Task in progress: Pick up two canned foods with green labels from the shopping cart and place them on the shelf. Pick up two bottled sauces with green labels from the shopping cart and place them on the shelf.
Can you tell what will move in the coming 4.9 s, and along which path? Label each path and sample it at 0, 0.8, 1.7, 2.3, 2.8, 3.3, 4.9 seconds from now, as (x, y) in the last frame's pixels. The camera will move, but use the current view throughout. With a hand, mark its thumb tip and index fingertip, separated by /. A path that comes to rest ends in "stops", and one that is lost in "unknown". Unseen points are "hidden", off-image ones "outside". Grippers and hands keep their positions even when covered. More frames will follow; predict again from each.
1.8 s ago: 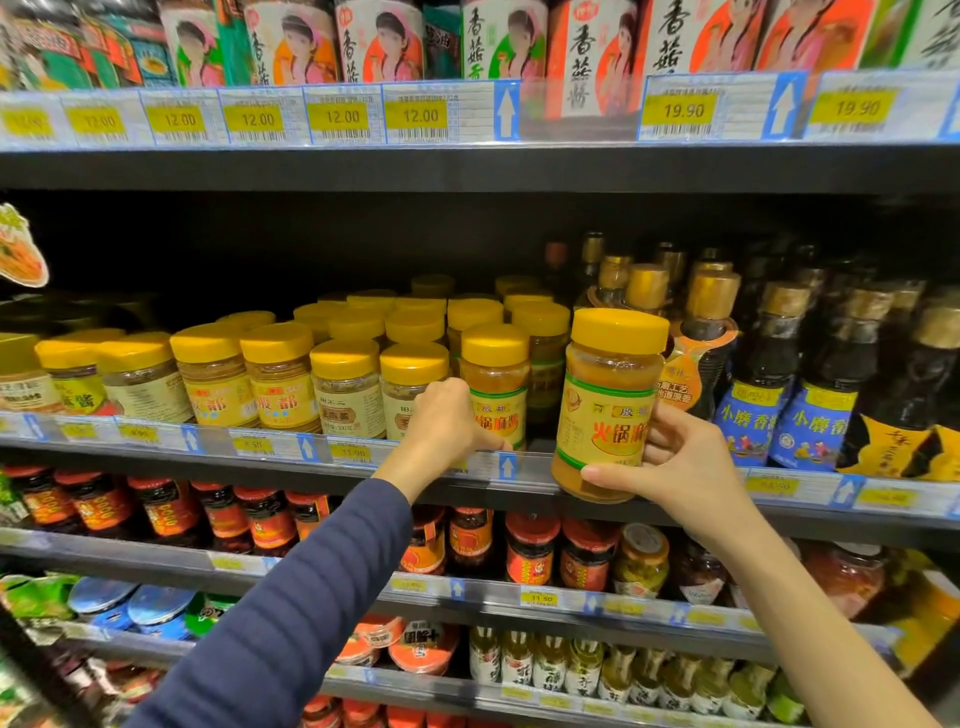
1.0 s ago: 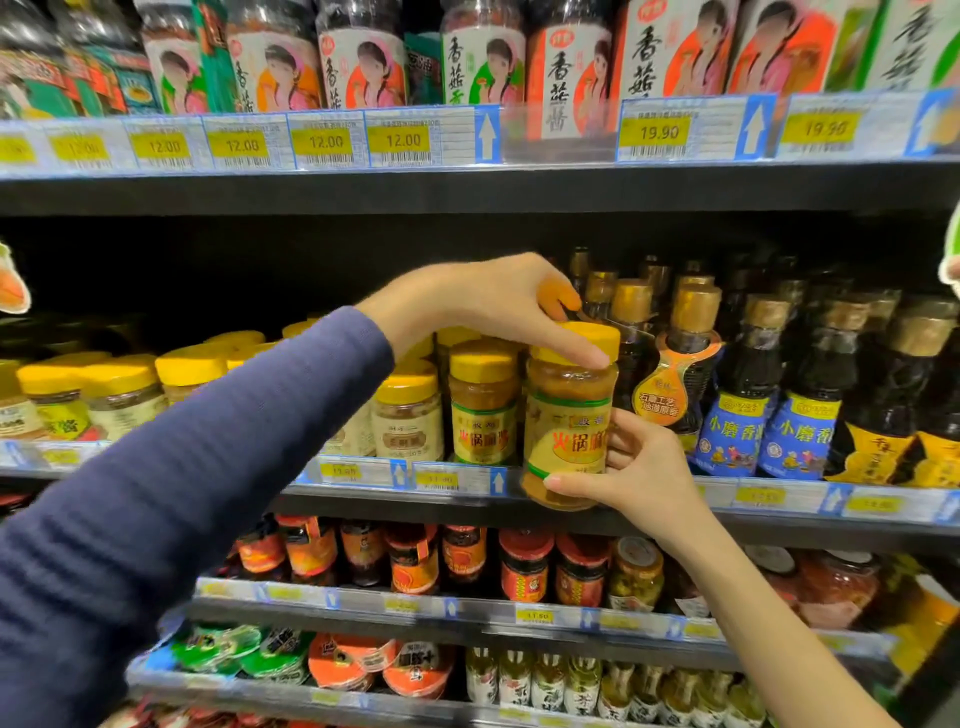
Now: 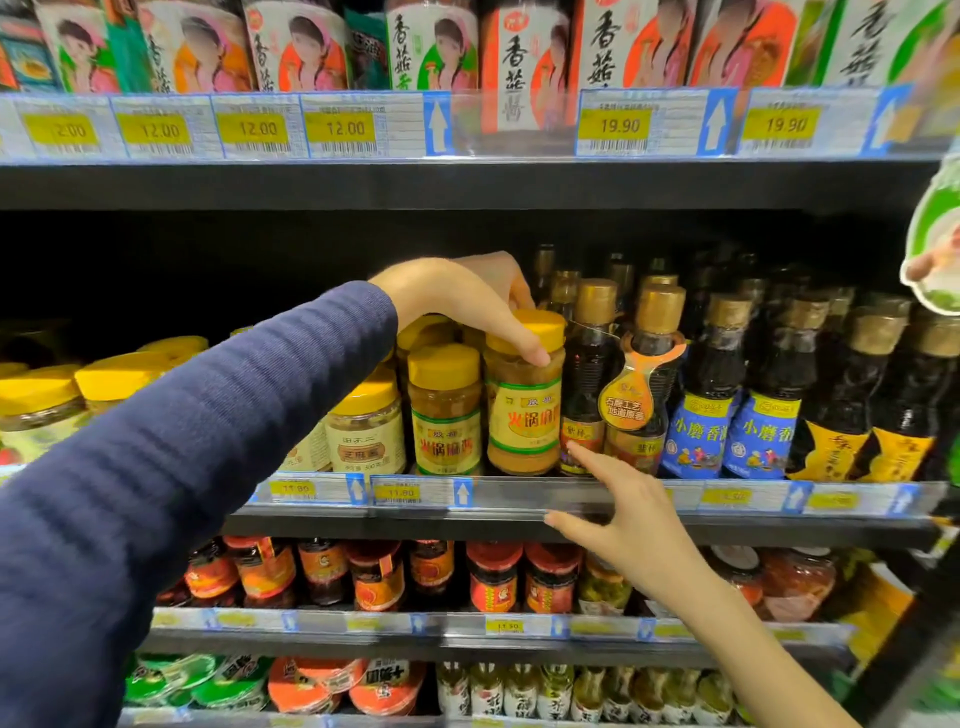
left hand: (551, 350)/(534, 317) (540, 397)/(530, 351) (481, 405)/(486, 348) outside unknown
right hand: (539, 510)/(559, 425) (568, 554)/(574, 483) (555, 538)/(564, 458) outside/(242, 613) outside outside outside

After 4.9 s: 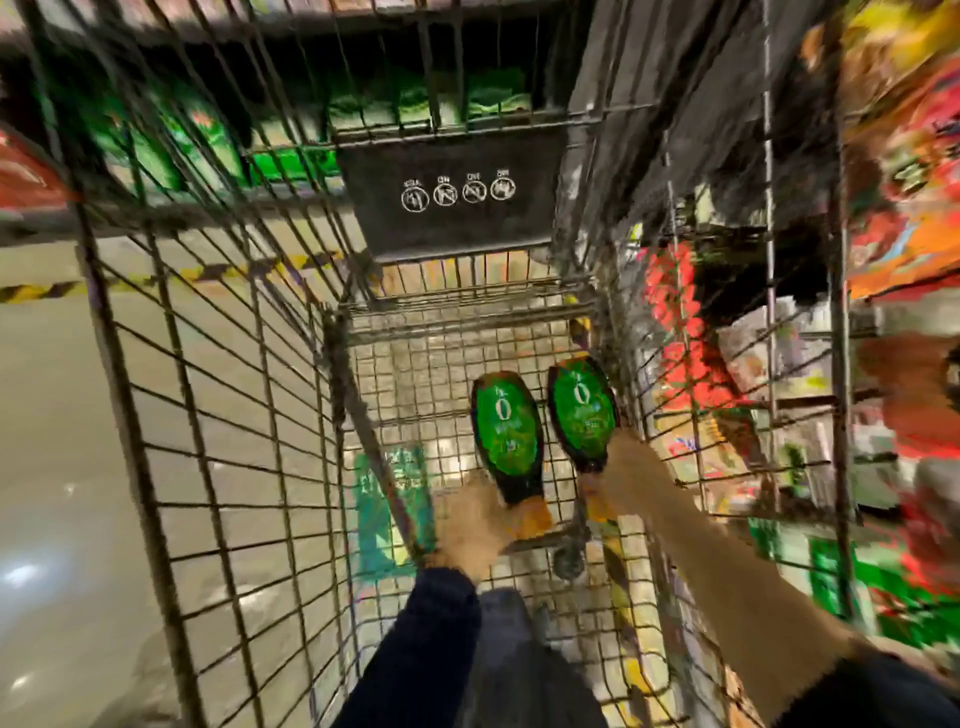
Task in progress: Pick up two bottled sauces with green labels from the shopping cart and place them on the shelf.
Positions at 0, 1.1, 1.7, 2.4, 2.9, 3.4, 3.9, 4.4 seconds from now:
green-label sauce bottle with orange cap: (510, 443) (495, 440) (459, 354) hidden hidden hidden hidden hidden
green-label sauce bottle with orange cap: (585, 425) (579, 431) (609, 333) hidden hidden hidden hidden hidden
left hand: (542, 504)/(500, 491) (524, 485)/(492, 455) (526, 446)/(439, 369) unknown
right hand: (580, 472)/(600, 455) (557, 475)/(601, 433) (565, 411)/(604, 356) unknown

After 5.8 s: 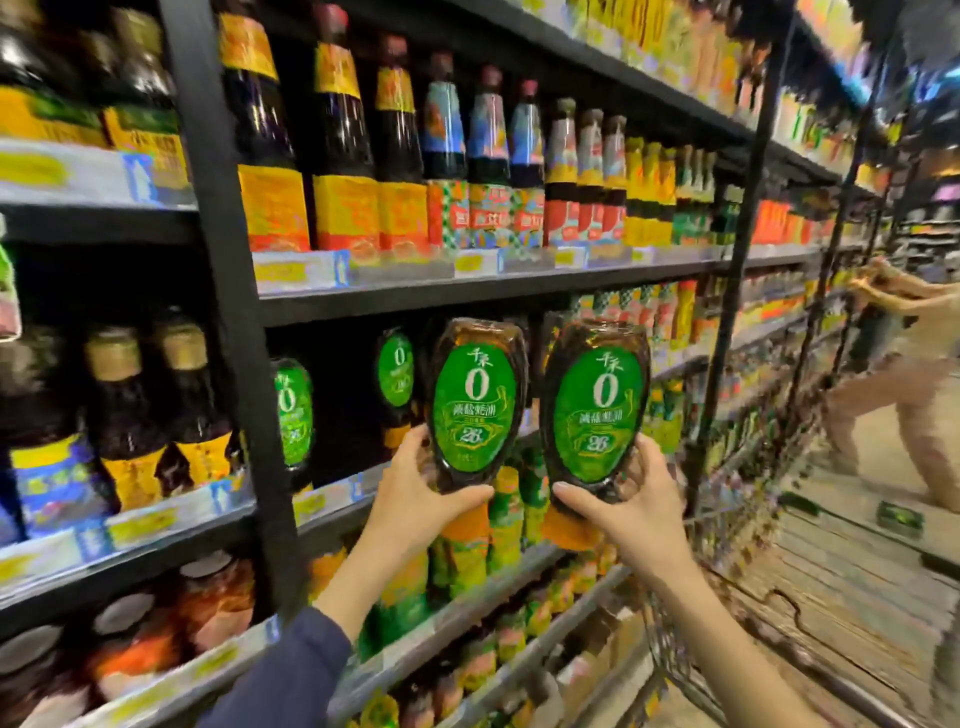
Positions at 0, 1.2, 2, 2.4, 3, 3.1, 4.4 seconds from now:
green-label sauce bottle with orange cap: (474, 422) (359, 394) (342, 417) stops
green-label sauce bottle with orange cap: (594, 422) (437, 370) (417, 394) (415, 394) (414, 394) (412, 394) (417, 386)
left hand: (495, 491)/(445, 429) (386, 430)/(340, 395) (373, 450)/(321, 437) (371, 450)/(319, 450) (372, 447)/(327, 466) (371, 447)/(327, 466) (427, 424)/(385, 427)
right hand: (548, 485)/(596, 432) (412, 414)/(435, 374) (406, 432)/(428, 396) (403, 433)/(426, 398) (409, 441)/(427, 408) (408, 441)/(426, 408) (425, 350)/(403, 322)

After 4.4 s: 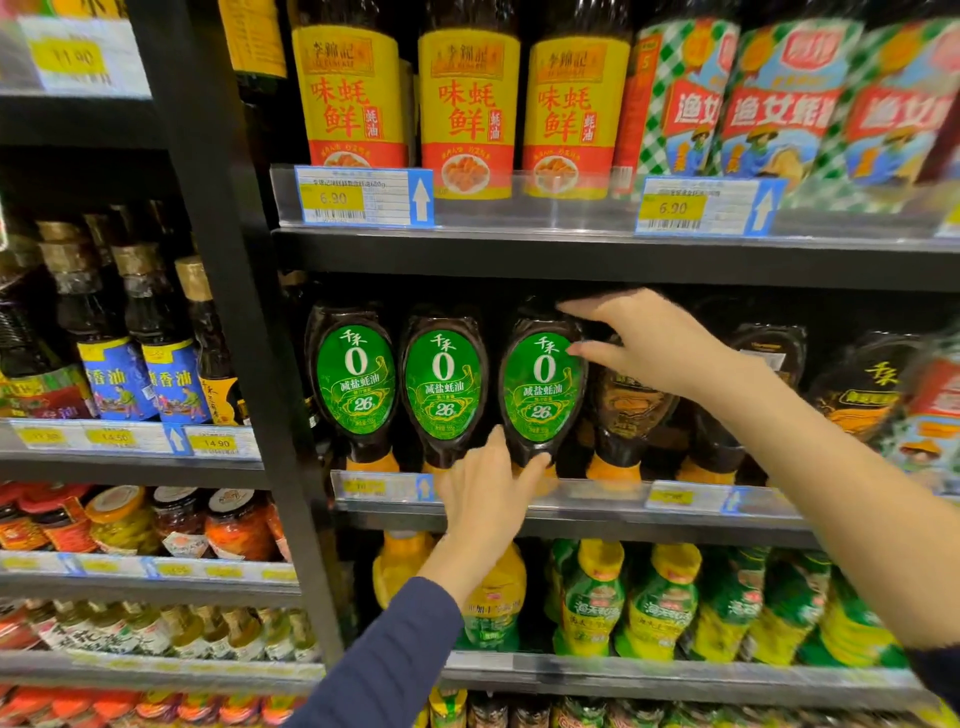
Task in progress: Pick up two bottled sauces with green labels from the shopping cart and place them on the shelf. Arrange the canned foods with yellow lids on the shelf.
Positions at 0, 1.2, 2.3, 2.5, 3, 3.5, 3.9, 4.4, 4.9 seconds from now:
left hand: (548, 448)/(503, 426) (461, 449)/(414, 434) (449, 468)/(417, 424) (438, 490)/(426, 438) (82, 692)/(130, 585) outside outside outside outside
right hand: (568, 344)/(554, 293) (454, 334)/(447, 293) (482, 349)/(465, 284) (494, 373)/(475, 306) (332, 615)/(329, 509) outside outside outside outside

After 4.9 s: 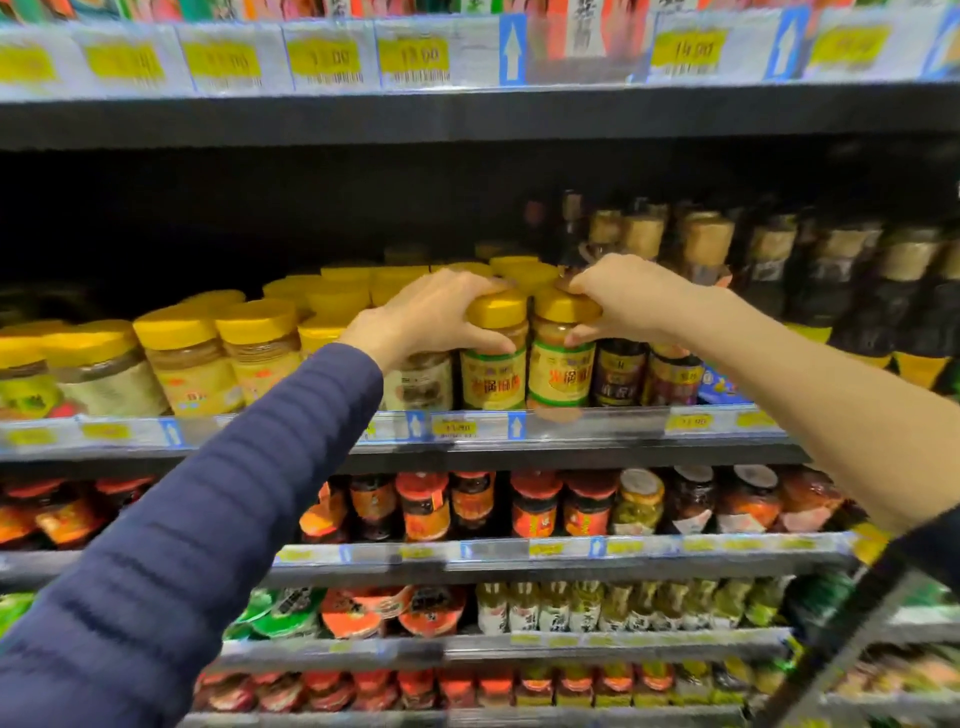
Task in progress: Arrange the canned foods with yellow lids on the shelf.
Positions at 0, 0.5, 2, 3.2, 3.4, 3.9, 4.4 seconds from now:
left hand: (518, 341)/(516, 273) (513, 343)/(515, 275) (330, 360)/(356, 300) (299, 338)/(310, 295) (211, 334)/(219, 290) (177, 346)/(195, 284) (179, 349)/(197, 297)
right hand: (558, 338)/(578, 304) (550, 340)/(576, 300) (389, 367)/(405, 308) (370, 348)/(390, 292) (298, 331)/(325, 279) (225, 343)/(272, 279) (231, 346)/(275, 290)

